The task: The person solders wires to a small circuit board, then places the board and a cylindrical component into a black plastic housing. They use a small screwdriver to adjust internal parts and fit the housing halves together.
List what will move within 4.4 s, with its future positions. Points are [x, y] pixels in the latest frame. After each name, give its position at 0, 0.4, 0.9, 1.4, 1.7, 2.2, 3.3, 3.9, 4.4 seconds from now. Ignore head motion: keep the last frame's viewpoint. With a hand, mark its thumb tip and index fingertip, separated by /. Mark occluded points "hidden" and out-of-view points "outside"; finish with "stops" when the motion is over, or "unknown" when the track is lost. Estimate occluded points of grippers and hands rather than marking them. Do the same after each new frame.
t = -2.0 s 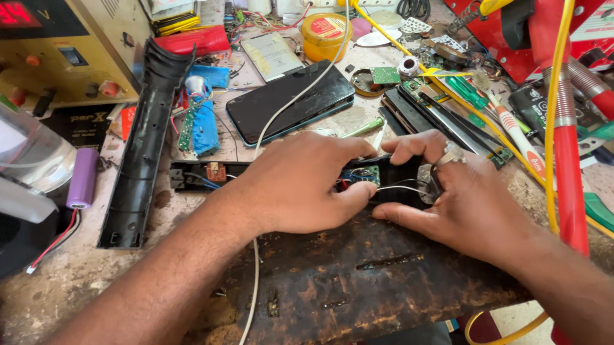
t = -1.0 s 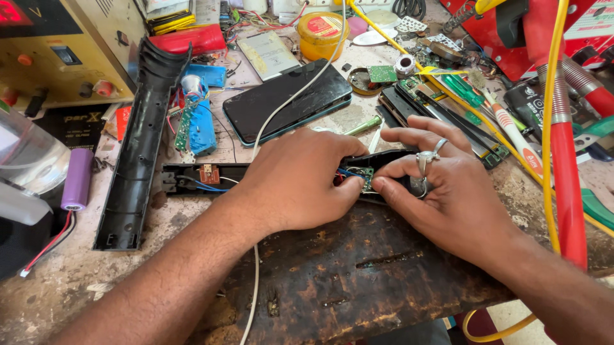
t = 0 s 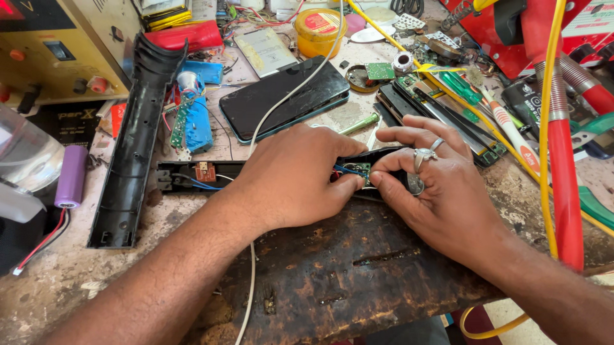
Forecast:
left hand: [353, 185]/[359, 148] [354, 184]/[361, 154] [336, 196]/[360, 144] [330, 201]/[362, 148] [329, 204]/[369, 140] [336, 214]/[365, 116] [330, 204]/[356, 153] [331, 206]/[352, 168] [362, 186]/[360, 164]

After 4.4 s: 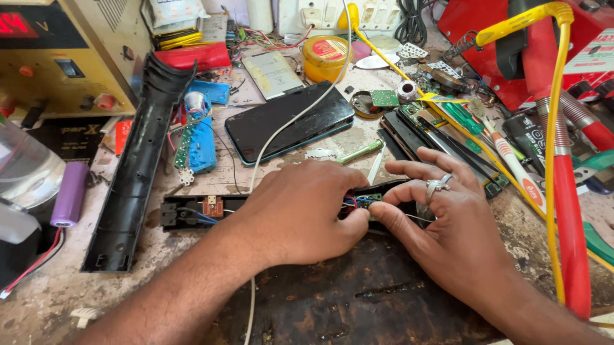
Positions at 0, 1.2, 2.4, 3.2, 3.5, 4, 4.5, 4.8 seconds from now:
black flashlight housing half with wiring: [303, 210] [305, 213] [305, 215] [307, 207] [301, 187] [297, 154] [326, 132] [333, 126]
small green circuit board with wires: [366, 204] [366, 211] [367, 212] [367, 203] [355, 176] [339, 137] [356, 129] [359, 131]
left hand: [364, 216]/[362, 192] [366, 223]/[361, 194] [365, 224]/[358, 195] [363, 211]/[363, 179] [348, 184]/[351, 149] [335, 147]/[339, 105] [356, 136]/[364, 74] [361, 145]/[369, 71]
right hand: [379, 214]/[388, 203] [386, 220]/[389, 209] [385, 228]/[388, 220] [388, 219]/[389, 204] [377, 185]/[372, 167] [363, 152]/[368, 131] [370, 157]/[394, 109] [377, 158]/[392, 121]

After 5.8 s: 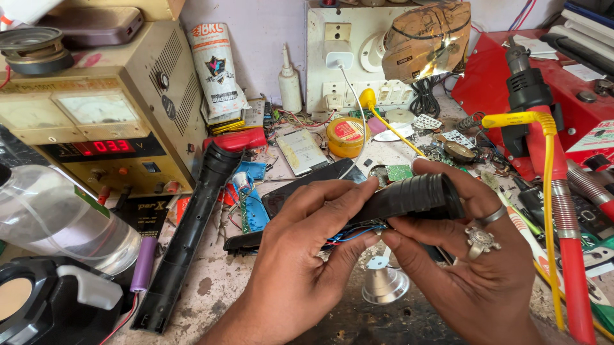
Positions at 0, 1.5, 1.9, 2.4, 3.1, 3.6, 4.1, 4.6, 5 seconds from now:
black flashlight housing half with wiring: [347, 224] [350, 230] [341, 237] [335, 250] [330, 253] [305, 252] [289, 246] stops
small green circuit board with wires: [368, 227] [367, 233] [365, 225] [364, 227] [365, 230] [347, 232] [343, 229] stops
silver cone LED reflector: [384, 280] [383, 282] [389, 289] [388, 293] [381, 300] [391, 305] [400, 271] [409, 239] [409, 239]
left hand: [370, 243]/[369, 181] [366, 249]/[371, 190] [367, 242]/[363, 201] [369, 249]/[358, 224] [366, 250]/[360, 240] [351, 246]/[335, 243] [343, 237]/[325, 248] stops
right hand: [388, 244]/[394, 219] [391, 243]/[453, 184] [391, 236]/[416, 167] [388, 231]/[402, 169] [390, 233]/[401, 177] [375, 273]/[387, 185] [348, 289]/[344, 268] outside outside

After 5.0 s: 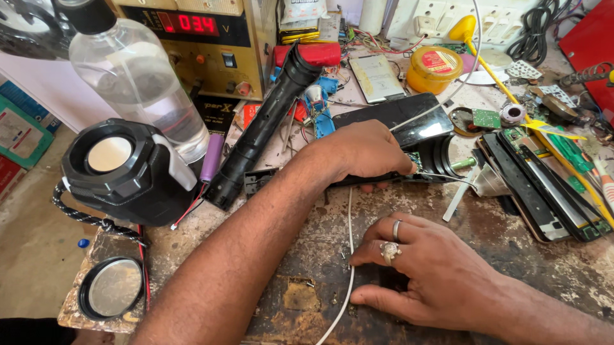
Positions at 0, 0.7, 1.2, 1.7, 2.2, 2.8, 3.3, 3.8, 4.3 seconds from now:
tiny metal screw: [344, 256] [345, 257] [384, 201] [418, 154] hidden hidden hidden hidden hidden
right hand: [358, 300]/[358, 263] [352, 269]/[345, 254] [362, 240]/[359, 234] [431, 155]/[428, 151] [416, 181]/[419, 179] [340, 273]/[334, 261] [338, 265]/[344, 256] [384, 226]/[387, 221] [365, 289]/[364, 276]

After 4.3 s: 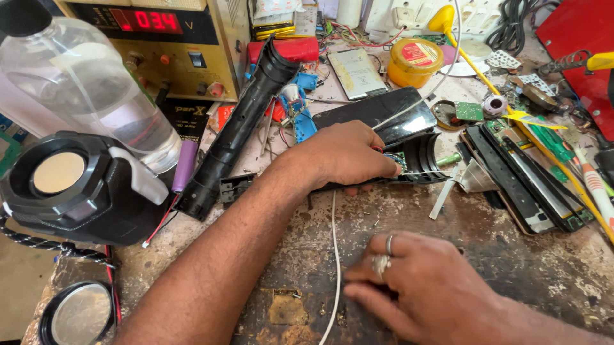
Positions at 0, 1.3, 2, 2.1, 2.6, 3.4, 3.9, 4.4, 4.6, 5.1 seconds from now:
black flashlight housing half with wiring: [334, 174] [333, 175] [333, 174] [331, 177] [327, 179] [326, 179] [318, 181] stops
small green circuit board with wires: [395, 163] [395, 163] [398, 163] [396, 163] [399, 165] [391, 164] [384, 165] [383, 171] [381, 179] [384, 181]
small green screwdriver: [446, 161] [446, 161] [446, 161] [446, 161] [446, 161] [446, 161] [446, 161] [446, 161] [447, 164] [556, 99]
tiny metal screw: hidden [383, 216] [389, 180] [390, 176] [394, 152] hidden hidden hidden hidden hidden
left hand: [398, 172]/[373, 180] [397, 173]/[373, 181] [397, 171]/[375, 179] [399, 172]/[376, 179] [398, 172]/[376, 179] [395, 171]/[375, 177] [391, 173]/[378, 182] [393, 180]/[378, 180] [393, 186]/[379, 187] [391, 189]/[382, 183]
right hand: [354, 292]/[353, 279] [392, 221]/[387, 213] [430, 169]/[429, 163] [434, 147]/[430, 146] [411, 150]/[405, 148] [404, 158]/[405, 151] [402, 164]/[404, 158] [460, 157]/[453, 144] [455, 168]/[441, 155] [578, 84]/[593, 58]

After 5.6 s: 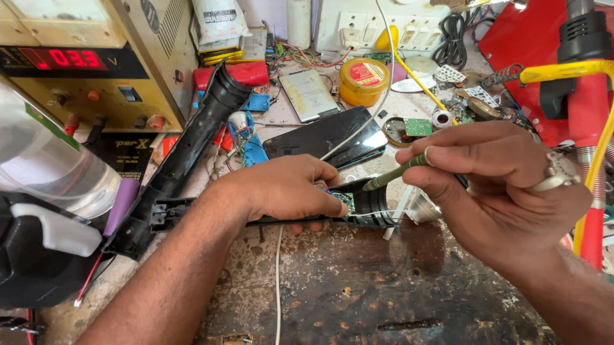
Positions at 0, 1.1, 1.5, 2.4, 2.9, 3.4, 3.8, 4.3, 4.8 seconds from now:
small green screwdriver: [391, 175] [370, 191] [374, 175] [378, 171] [378, 162] [379, 156] [377, 163] [379, 161] [381, 158]
right hand: [417, 175]/[441, 156] [366, 200]/[393, 179] [367, 192]/[398, 149] [366, 188]/[403, 149] [372, 181]/[406, 130] [367, 177]/[403, 128] [367, 181]/[399, 135] [367, 181]/[403, 131] [372, 177]/[406, 127]

